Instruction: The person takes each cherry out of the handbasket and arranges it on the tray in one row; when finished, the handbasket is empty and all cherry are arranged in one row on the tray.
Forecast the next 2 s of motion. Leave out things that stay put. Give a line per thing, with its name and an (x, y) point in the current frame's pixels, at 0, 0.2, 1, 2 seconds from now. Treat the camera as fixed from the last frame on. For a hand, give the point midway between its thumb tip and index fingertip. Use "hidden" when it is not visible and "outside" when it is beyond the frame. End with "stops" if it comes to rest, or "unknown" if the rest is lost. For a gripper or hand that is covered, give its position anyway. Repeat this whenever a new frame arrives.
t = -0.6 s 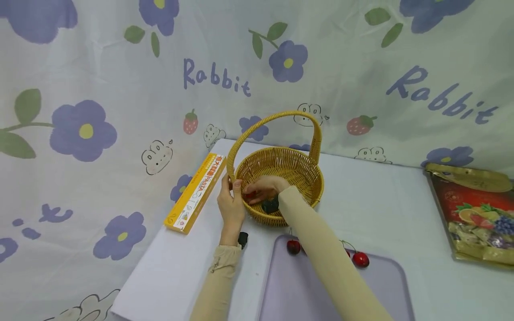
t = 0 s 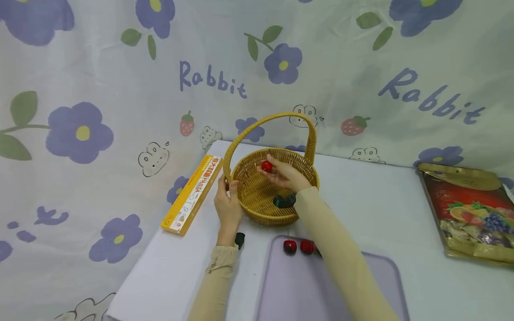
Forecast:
red cherry: (267, 166) (284, 164) (394, 216) (374, 259)
right hand: (259, 159) (279, 155) (395, 216) (373, 258)

